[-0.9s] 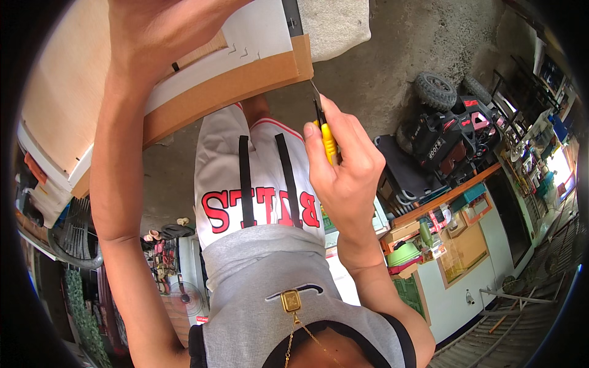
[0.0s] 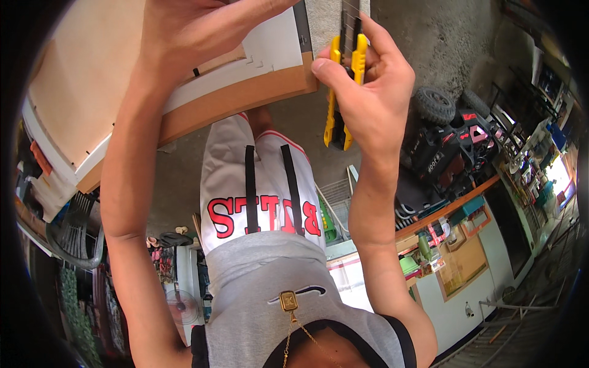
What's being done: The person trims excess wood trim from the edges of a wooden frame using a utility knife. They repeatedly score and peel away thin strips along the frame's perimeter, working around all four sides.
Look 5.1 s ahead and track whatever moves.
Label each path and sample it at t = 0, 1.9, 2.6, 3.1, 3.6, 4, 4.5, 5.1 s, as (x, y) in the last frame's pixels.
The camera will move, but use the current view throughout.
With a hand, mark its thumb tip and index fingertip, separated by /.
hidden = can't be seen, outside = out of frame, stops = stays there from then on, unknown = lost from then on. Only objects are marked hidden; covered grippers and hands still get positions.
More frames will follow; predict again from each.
yellow utility knife: (344, 83) outside (92, 31) stops
left hand: outside (86, 224)/(86, 213) (112, 273)/(100, 210) (131, 241)/(147, 242) (76, 303)/(60, 283) (164, 319)/(140, 248) (240, 107)/(262, 88) (292, 154)/(320, 141)
right hand: (314, 57)/(342, 12) (157, 5)/outside (118, 237)/(121, 225) (184, 286)/(185, 275) (317, 306)/(303, 290) (213, 327)/outside (351, 139)/(359, 90) (301, 157)/(292, 135)

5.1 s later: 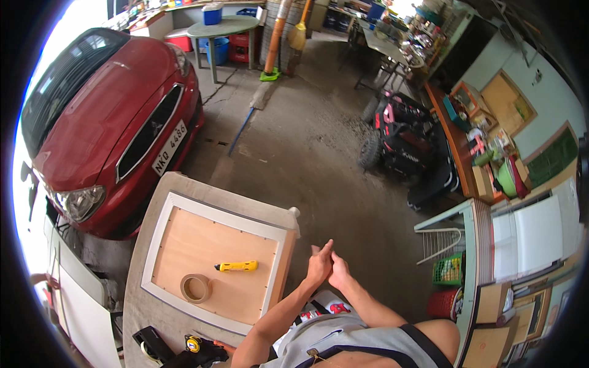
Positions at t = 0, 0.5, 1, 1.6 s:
left hand: (327, 253)/(327, 240) (337, 275)/(343, 268) (290, 359)/(286, 356) (252, 358)/(251, 359)
right hand: (332, 251)/(322, 250) (347, 259)/(332, 263) (306, 280)/(300, 274) (242, 265)/(237, 250)

